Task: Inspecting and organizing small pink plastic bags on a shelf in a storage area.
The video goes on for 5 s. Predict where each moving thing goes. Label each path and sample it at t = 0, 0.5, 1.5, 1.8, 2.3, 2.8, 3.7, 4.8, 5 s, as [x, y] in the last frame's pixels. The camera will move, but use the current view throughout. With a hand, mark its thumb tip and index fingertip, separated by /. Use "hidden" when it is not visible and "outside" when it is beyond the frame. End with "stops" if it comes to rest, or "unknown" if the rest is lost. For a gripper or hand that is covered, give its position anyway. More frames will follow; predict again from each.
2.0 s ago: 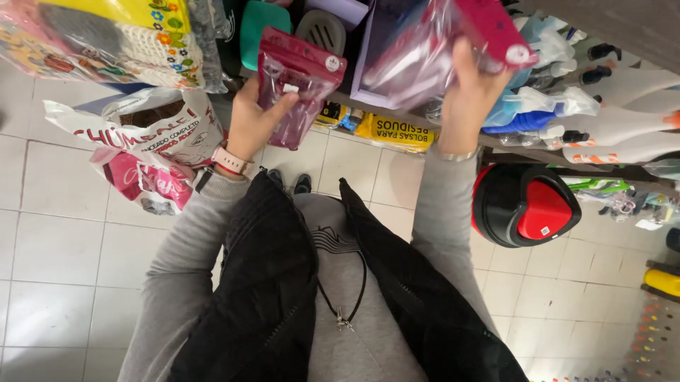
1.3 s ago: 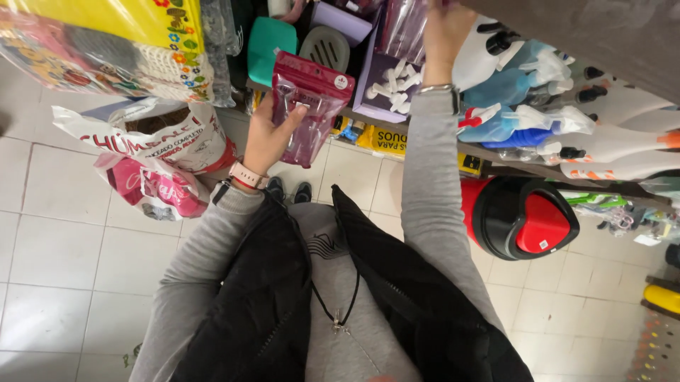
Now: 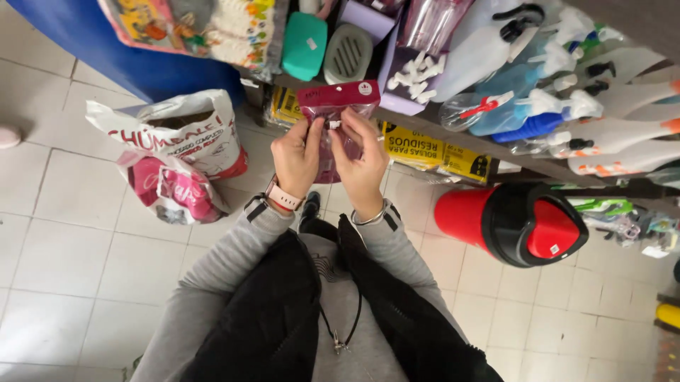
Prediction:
pink and clear plastic zip pouch: [336, 122] [319, 124] [320, 130] [319, 128] [322, 128] [320, 126] [318, 131] [321, 133] [323, 128]
left hand: [321, 121]/[315, 133] [315, 150]/[310, 144] [313, 160]/[308, 154] [314, 157]/[309, 151] [316, 158]/[311, 151] [317, 152]/[309, 145] [310, 152]/[305, 147] [312, 149]/[307, 144] [310, 145]/[304, 140]
right hand: [334, 130]/[349, 112] [325, 143]/[332, 134] [328, 146]/[331, 138] [327, 147]/[330, 139] [331, 149]/[332, 141] [331, 149]/[332, 142] [325, 149]/[326, 147] stops

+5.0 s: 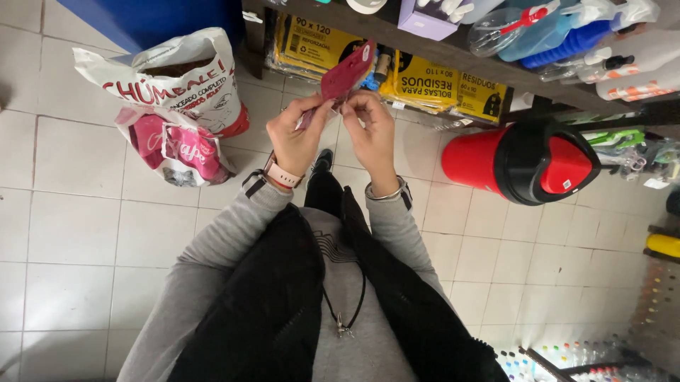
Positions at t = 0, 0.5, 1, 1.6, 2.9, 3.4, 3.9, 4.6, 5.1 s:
pink and clear plastic zip pouch: [340, 83] [340, 82] [344, 84] [344, 83] [352, 77] [348, 76] [348, 86] [355, 95] [356, 97]
left hand: [327, 105]/[320, 100] [325, 102]/[318, 97] [328, 102]/[321, 95] [326, 98]/[320, 92] [354, 106]/[347, 81] [351, 105]/[346, 85] [343, 108]/[342, 93] [349, 118]/[349, 99] [348, 117]/[349, 100]
right hand: [346, 109]/[348, 107] [342, 110]/[346, 103] [343, 111]/[349, 106] [348, 107]/[351, 102] [361, 94]/[361, 95] [372, 95]/[365, 90] [360, 106]/[365, 96] [364, 111]/[365, 106] [363, 111]/[363, 107]

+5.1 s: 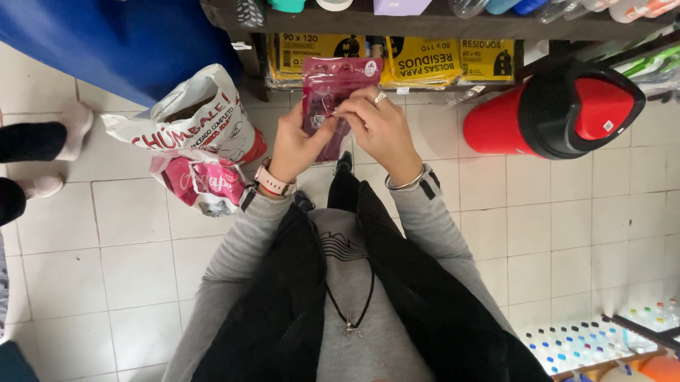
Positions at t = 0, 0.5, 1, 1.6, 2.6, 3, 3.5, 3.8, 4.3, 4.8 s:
pink and clear plastic zip pouch: [334, 100] [330, 101] [331, 100] [322, 104] [321, 95] [322, 93] [319, 93] [318, 94] [322, 99] [323, 100]
left hand: [333, 121]/[330, 104] [331, 122]/[328, 103] [331, 123]/[328, 104] [322, 111]/[321, 98] [318, 103]/[318, 96] stops
right hand: [343, 113]/[341, 109] [342, 113]/[344, 108] [341, 115]/[343, 109] [332, 114]/[342, 105] [331, 117]/[336, 112] [329, 117]/[333, 108] [331, 122]/[333, 116] [328, 117]/[331, 106] [337, 111]/[340, 104] [335, 113]/[341, 107]

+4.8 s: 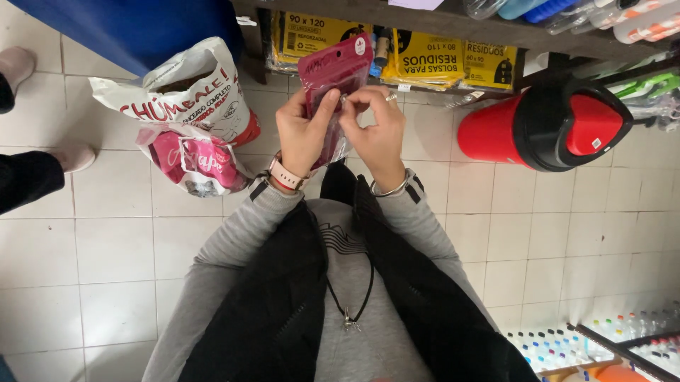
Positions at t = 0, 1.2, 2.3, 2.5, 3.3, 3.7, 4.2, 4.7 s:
right hand: [346, 105]/[353, 100] [347, 110]/[357, 104] [359, 103]/[367, 92] [354, 107]/[360, 97] [352, 109]/[358, 101] [349, 106]/[353, 100] [325, 129]/[324, 125] [311, 154]/[302, 142]

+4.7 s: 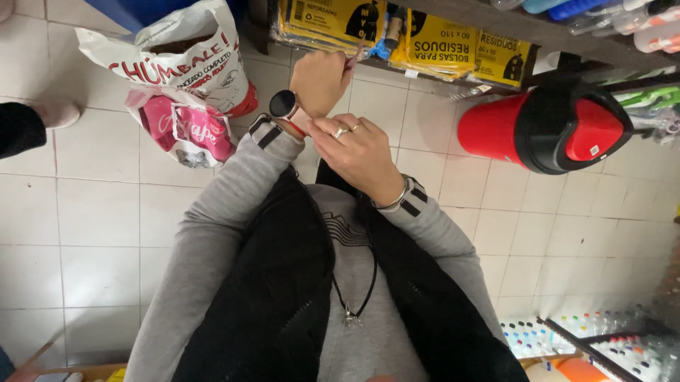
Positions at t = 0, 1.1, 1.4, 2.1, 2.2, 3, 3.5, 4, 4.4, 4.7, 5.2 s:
pink and clear plastic zip pouch: [354, 59] [354, 80] [353, 94] [347, 97] [348, 99] [344, 95] [354, 92] [356, 89] [355, 89] [354, 89] [359, 77]
left hand: [352, 71]/[338, 72] [364, 76]/[350, 72] [355, 82]/[350, 80] [353, 86]/[343, 87] [353, 86]/[343, 87] [349, 84]/[338, 86] [352, 95]/[344, 91] [354, 96]/[347, 90] [352, 96]/[348, 90] [352, 99]/[346, 91] [357, 95]/[350, 84]
right hand: [318, 138]/[311, 124] [352, 120]/[347, 118] [376, 112]/[374, 106] [364, 101]/[369, 98] [362, 100]/[368, 96] [366, 98]/[372, 93] [359, 107]/[366, 101] [361, 110]/[369, 105] [360, 111]/[368, 105] [361, 109]/[367, 104] [367, 101]/[375, 90]

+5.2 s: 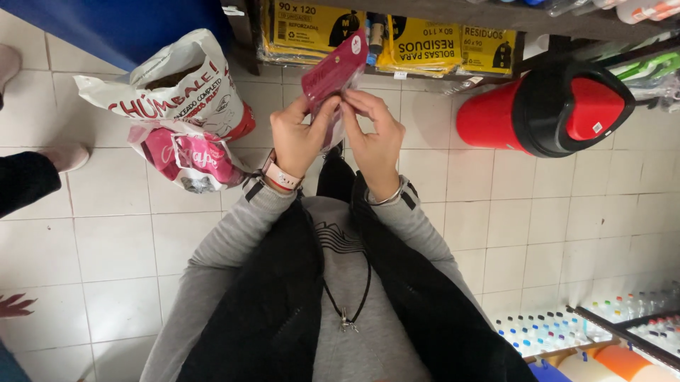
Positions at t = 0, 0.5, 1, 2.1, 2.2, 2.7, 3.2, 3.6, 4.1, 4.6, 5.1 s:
pink and clear plastic zip pouch: [335, 83] [334, 89] [332, 97] [335, 100] [335, 100] [336, 92] [337, 75] [336, 103] [348, 92] [348, 105] [353, 110]
left hand: [335, 100]/[327, 91] [334, 102]/[328, 92] [327, 97]/[327, 96] [327, 99]/[323, 103] [328, 100]/[323, 104] [331, 99]/[323, 101] [337, 107]/[326, 83] [331, 100]/[329, 90] [334, 104]/[335, 93] [334, 113]/[343, 93] [340, 114]/[350, 98]
right hand: [345, 104]/[351, 93] [350, 98]/[360, 92] [363, 96]/[355, 94] [345, 110]/[349, 105] [343, 110]/[344, 105] [344, 108]/[348, 102] [345, 96]/[348, 92] [356, 105]/[367, 71] [361, 106]/[358, 87] [361, 113]/[358, 102] [377, 110]/[370, 108]

